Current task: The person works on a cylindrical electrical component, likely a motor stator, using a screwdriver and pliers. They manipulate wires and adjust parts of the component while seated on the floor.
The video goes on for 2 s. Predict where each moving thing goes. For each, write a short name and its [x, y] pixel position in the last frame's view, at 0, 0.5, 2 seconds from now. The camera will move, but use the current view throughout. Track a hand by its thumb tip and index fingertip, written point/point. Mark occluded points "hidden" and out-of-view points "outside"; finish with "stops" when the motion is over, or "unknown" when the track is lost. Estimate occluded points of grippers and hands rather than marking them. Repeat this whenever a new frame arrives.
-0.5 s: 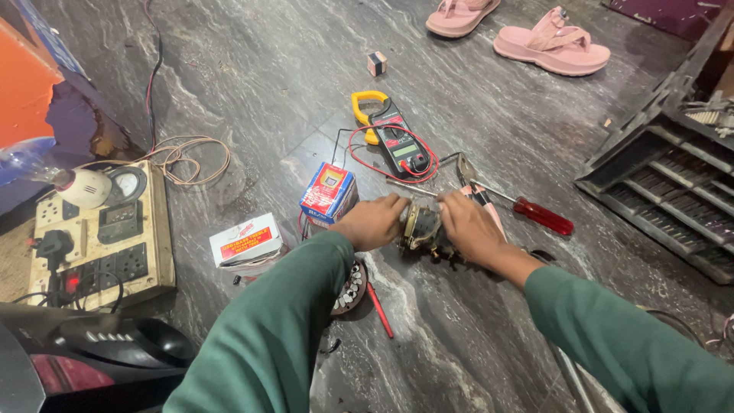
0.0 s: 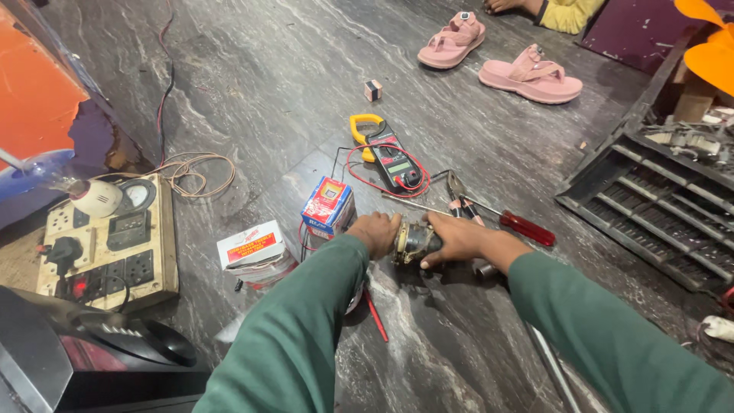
left hand: [388, 242]/[392, 221] [384, 242]/[384, 239] [382, 248]/[388, 238]

